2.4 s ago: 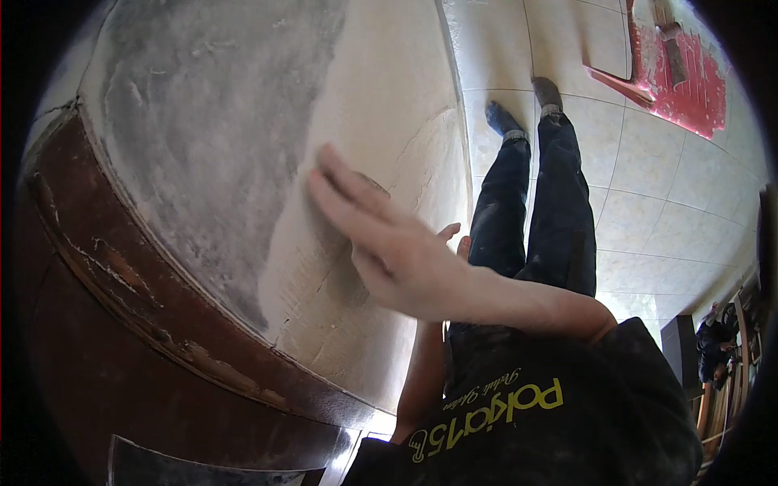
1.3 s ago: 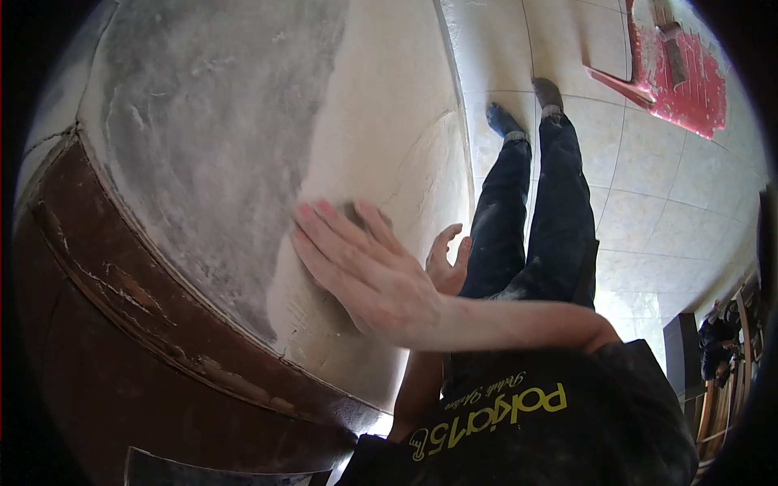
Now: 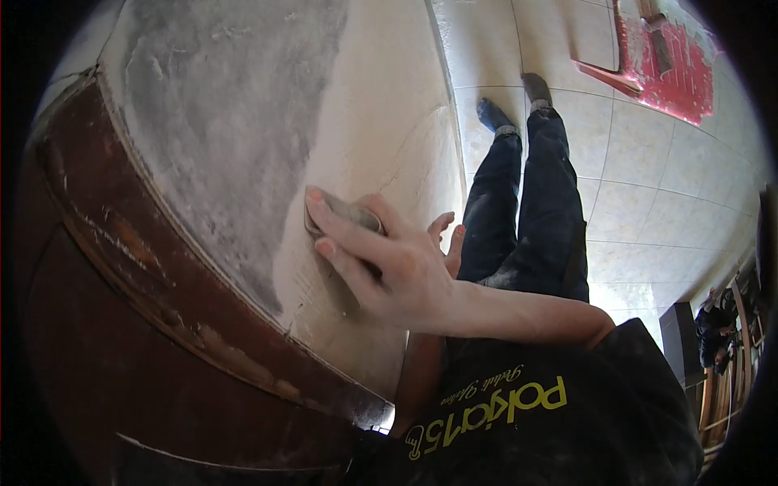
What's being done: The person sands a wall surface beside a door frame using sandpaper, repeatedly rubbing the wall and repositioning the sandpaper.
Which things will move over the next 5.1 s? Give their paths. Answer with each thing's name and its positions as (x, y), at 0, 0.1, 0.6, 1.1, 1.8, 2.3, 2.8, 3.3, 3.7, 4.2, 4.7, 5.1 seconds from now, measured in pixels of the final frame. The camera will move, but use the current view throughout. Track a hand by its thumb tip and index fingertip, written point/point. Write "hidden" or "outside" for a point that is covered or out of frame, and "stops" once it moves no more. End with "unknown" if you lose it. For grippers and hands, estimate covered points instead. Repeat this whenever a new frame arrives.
sheet of sandpaper: (344, 231) (346, 236) (354, 313) (359, 288) (354, 260) (357, 244) (360, 223) (358, 247) (338, 319) (345, 326) (340, 328) (344, 286)
left hand: (459, 228)/(449, 216) (458, 228)/(449, 216) (461, 232)/(447, 215) (462, 230)/(449, 210) (466, 233)/(456, 211) (461, 223)/(446, 205) (461, 229)/(449, 209) (461, 224)/(450, 207) (467, 311)/(458, 278) outside outside outside
right hand: (330, 255)/(316, 195) (331, 263)/(318, 205) (316, 241)/(307, 220) (325, 207)/(317, 196) (345, 139)/(346, 167) (345, 135)/(341, 152) (352, 125)/(347, 124) (338, 156)/(333, 153) (302, 218)/(303, 206) (298, 223)/(314, 239) (304, 227)/(313, 253) (316, 195)/(318, 194)

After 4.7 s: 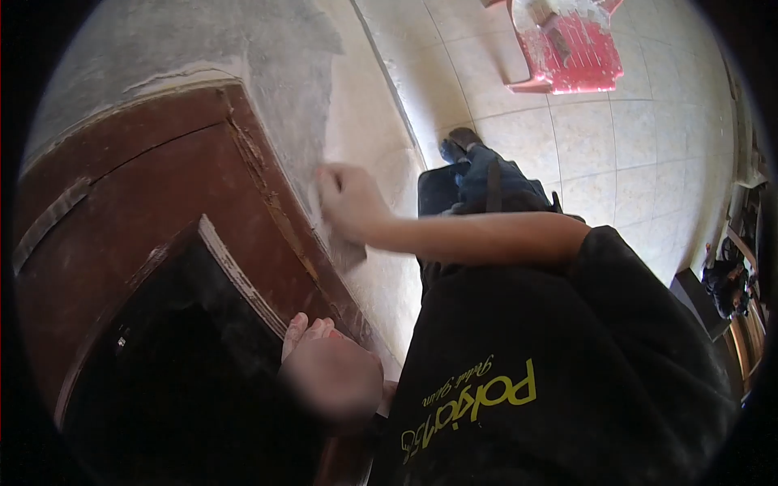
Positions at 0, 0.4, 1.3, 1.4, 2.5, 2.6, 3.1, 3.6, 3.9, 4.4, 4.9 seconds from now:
sheet of sandpaper: (342, 237) (343, 219) (350, 217) (367, 211) (417, 207) (409, 211) (431, 194) (387, 204) (416, 207) (353, 202) (352, 201)
left hand: (320, 333)/(315, 325) (322, 330)/(319, 324) (320, 326)/(318, 322) (320, 326)/(318, 326) (381, 212)/(367, 202) (369, 216)/(367, 197) (388, 202)/(379, 190) (400, 210)/(376, 207) (398, 211)/(361, 206) (328, 412)/(285, 409) (334, 369)/(300, 363)
right hand: (322, 167)/(325, 192) (327, 158)/(326, 167) (327, 157)/(325, 154) (338, 154)/(336, 148) (409, 187)/(408, 177) (412, 152)/(393, 175) (420, 175)/(433, 172) (399, 236)/(377, 205) (400, 209)/(386, 203) (354, 217)/(324, 168) (345, 210)/(319, 166)

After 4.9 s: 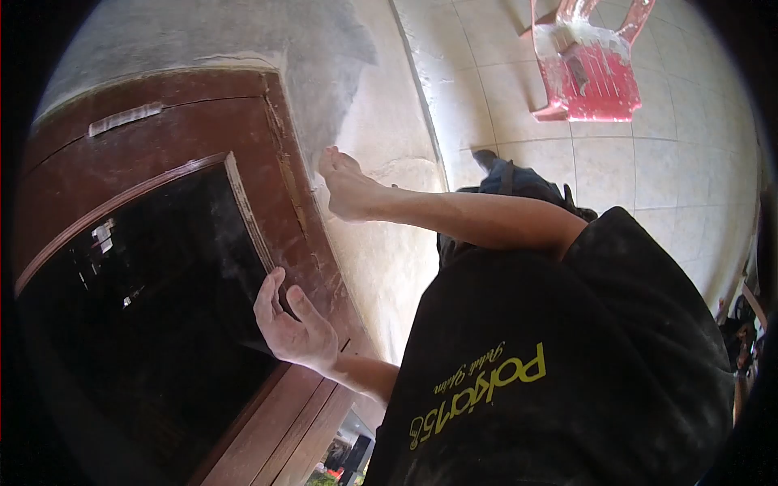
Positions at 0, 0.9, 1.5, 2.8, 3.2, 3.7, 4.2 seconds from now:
sheet of sandpaper: (353, 180) (358, 169) (369, 155) (375, 152) (372, 166) (382, 168) (382, 151)
left hand: (292, 285)/(267, 275) (296, 265)/(278, 256) (296, 266)/(278, 256) stops
right hand: (344, 185)/(331, 147) (345, 182)/(334, 142) (346, 167)/(343, 135) (355, 163)/(355, 131) (349, 181)/(340, 148) (356, 177)/(344, 146) (354, 165)/(353, 133)

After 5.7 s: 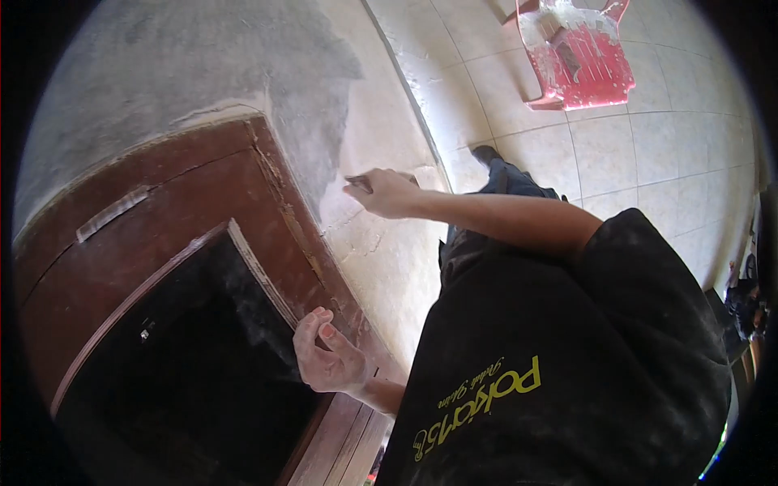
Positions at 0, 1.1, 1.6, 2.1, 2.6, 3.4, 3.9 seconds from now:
sheet of sandpaper: (377, 182) (367, 200) (372, 220) (372, 186) (373, 213) (365, 174) (395, 241)
left hand: (321, 324)/(317, 317) (323, 350)/(307, 338) (313, 354)/(305, 338) (314, 356)/(306, 342) (314, 353)/(308, 341) (316, 342)/(315, 336) (406, 252)/(365, 234)
right hand: (350, 188)/(352, 187) (332, 214)/(327, 184) (337, 239)/(330, 210) (329, 195)/(325, 168) (331, 233)/(324, 201) (330, 172)/(320, 158) (405, 216)/(384, 227)

